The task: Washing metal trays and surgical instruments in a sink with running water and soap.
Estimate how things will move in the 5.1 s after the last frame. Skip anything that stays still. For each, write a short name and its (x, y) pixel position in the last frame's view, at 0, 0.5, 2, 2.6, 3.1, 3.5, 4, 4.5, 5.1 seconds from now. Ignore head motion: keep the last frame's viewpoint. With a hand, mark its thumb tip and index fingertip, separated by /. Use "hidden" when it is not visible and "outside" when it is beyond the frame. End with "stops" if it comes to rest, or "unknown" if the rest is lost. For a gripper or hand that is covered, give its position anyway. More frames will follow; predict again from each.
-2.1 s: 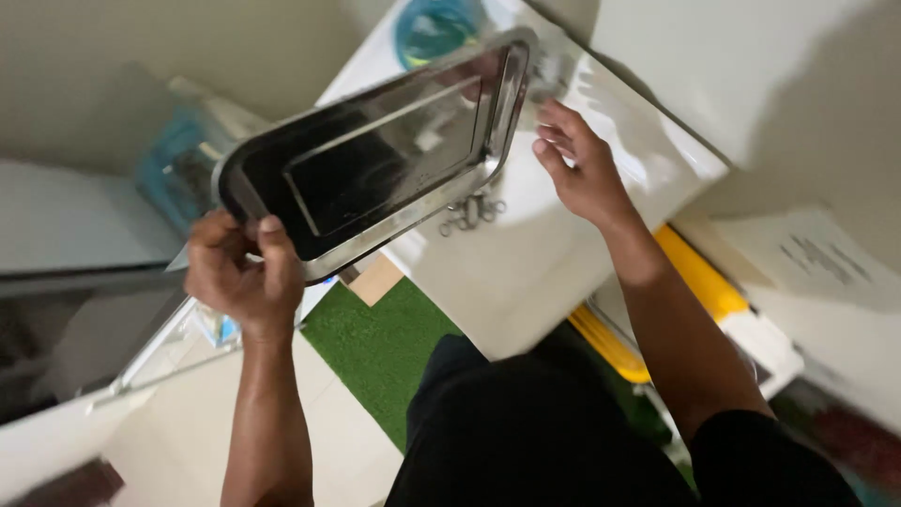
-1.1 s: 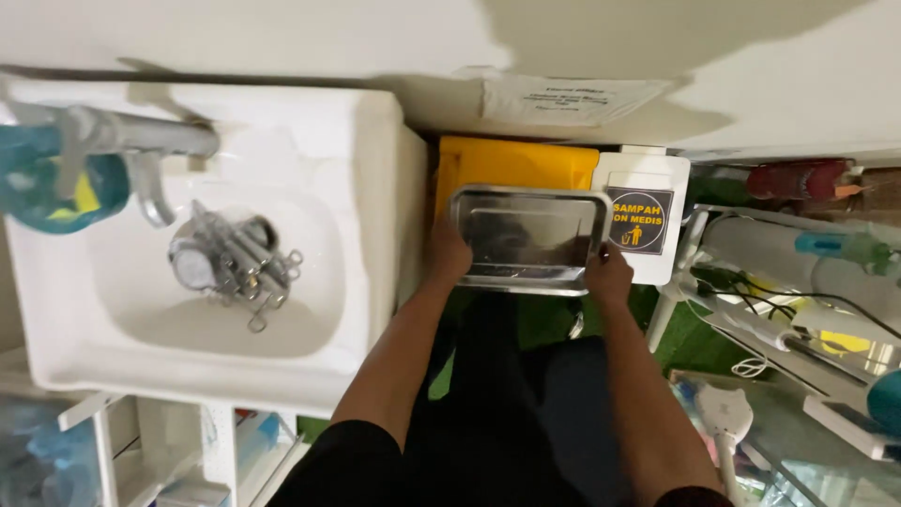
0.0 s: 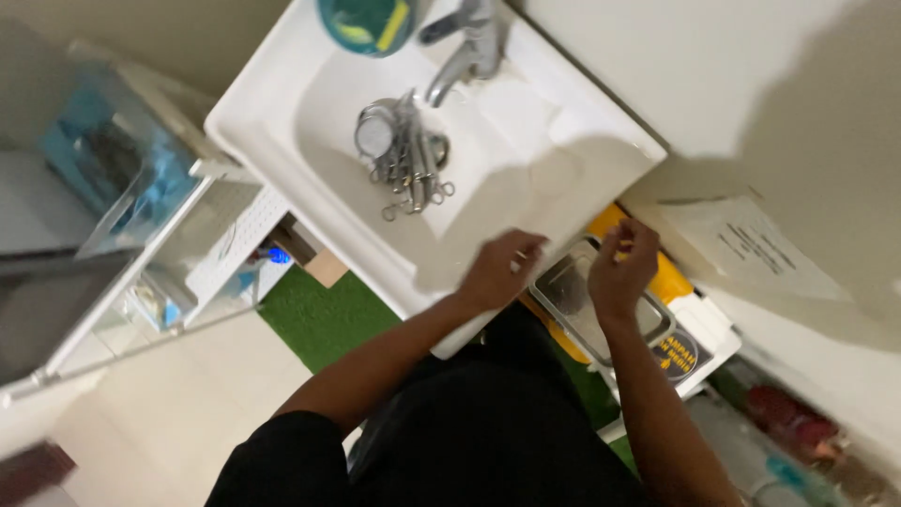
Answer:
small round steel cup: (373, 135) (373, 135) (375, 133) (390, 145) (398, 141) stops
chrome faucet lever: (448, 24) (416, 33) (466, 24) stops
left hand: (538, 255)/(544, 240) (359, 195)/(339, 179) (345, 119)/(369, 123) (372, 128)/(396, 117) (378, 132)/(400, 127) (395, 146)/(397, 131) (395, 158)/(388, 123) stops
right hand: (615, 231)/(626, 221) (411, 70)/(397, 49) (375, 137)/(390, 127) (383, 165)/(392, 115) (397, 160)/(398, 121) (398, 167)/(395, 122) (405, 176)/(400, 127) (404, 176)/(404, 123) (404, 182)/(396, 128)

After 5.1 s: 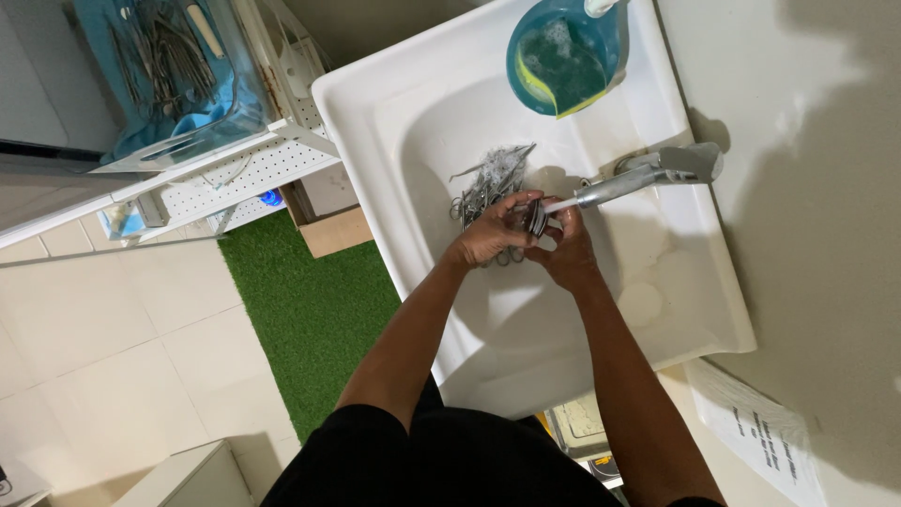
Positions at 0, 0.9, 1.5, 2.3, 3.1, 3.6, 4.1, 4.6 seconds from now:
small round steel cup: (525, 215) (525, 217) (528, 215) (531, 204) (521, 213) (509, 211) (510, 215) (489, 211)
left hand: (534, 242)/(542, 195) (531, 243)/(538, 196) (537, 231)/(539, 192) (544, 233)/(530, 176) (529, 216)/(519, 212) (517, 217)/(520, 219) (511, 214)/(514, 217) (515, 211)/(496, 215)
right hand: (522, 252)/(546, 200) (524, 253)/(547, 201) (528, 248)/(547, 201) (535, 240)/(550, 195) (552, 214)/(549, 213) (539, 216)/(547, 203) (550, 213)/(558, 201) (534, 221)/(539, 211)

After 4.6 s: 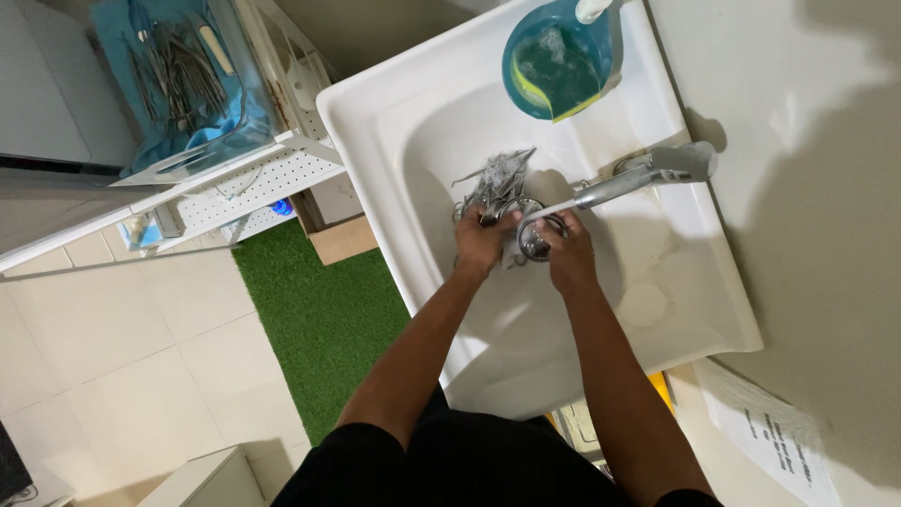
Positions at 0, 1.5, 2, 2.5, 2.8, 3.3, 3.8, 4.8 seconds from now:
small round steel cup: (539, 235) (534, 230) (532, 225) (542, 234) (550, 230) (537, 214) (536, 230) (644, 215)
small round steel cup: (491, 214) (495, 220) (499, 219) (508, 221) (542, 229) (534, 214) (535, 231) hidden
left hand: (517, 214)/(498, 218) (512, 241)/(505, 201) (517, 225)/(509, 195) (527, 235)/(521, 198) (564, 244)/(543, 211) (545, 209)/(546, 202) (514, 204)/(548, 217) (496, 244)/(492, 241)
right hand: (536, 223)/(541, 213) (539, 216)/(539, 208) (544, 216)/(543, 211) (545, 221)/(539, 213) (548, 214)/(535, 211) (530, 208)/(533, 201) (537, 249)/(547, 228) (656, 238)/(670, 244)

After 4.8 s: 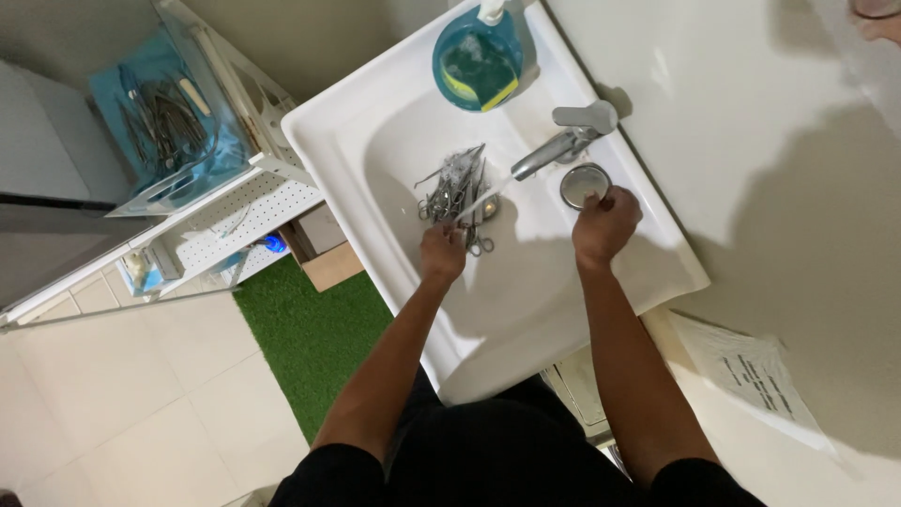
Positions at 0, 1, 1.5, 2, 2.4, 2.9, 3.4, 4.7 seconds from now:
bunch of steel surgical instruments: (456, 197) (461, 207) (453, 189) (440, 202) (441, 206) (448, 218) (450, 217) (453, 224)
left hand: (456, 231)/(453, 230) (447, 222)/(434, 211) (441, 192)/(455, 185) (462, 186)/(479, 182) (422, 216)/(437, 203) (434, 234)/(448, 227) (429, 235)/(445, 228) (405, 232)/(422, 225)
right hand: (590, 198)/(603, 201) (481, 207)/(485, 203) (491, 179)/(470, 175) (509, 194)/(498, 194) (474, 171)/(472, 177) (484, 179)/(472, 181) (481, 163)/(484, 171) (456, 190)/(449, 197)

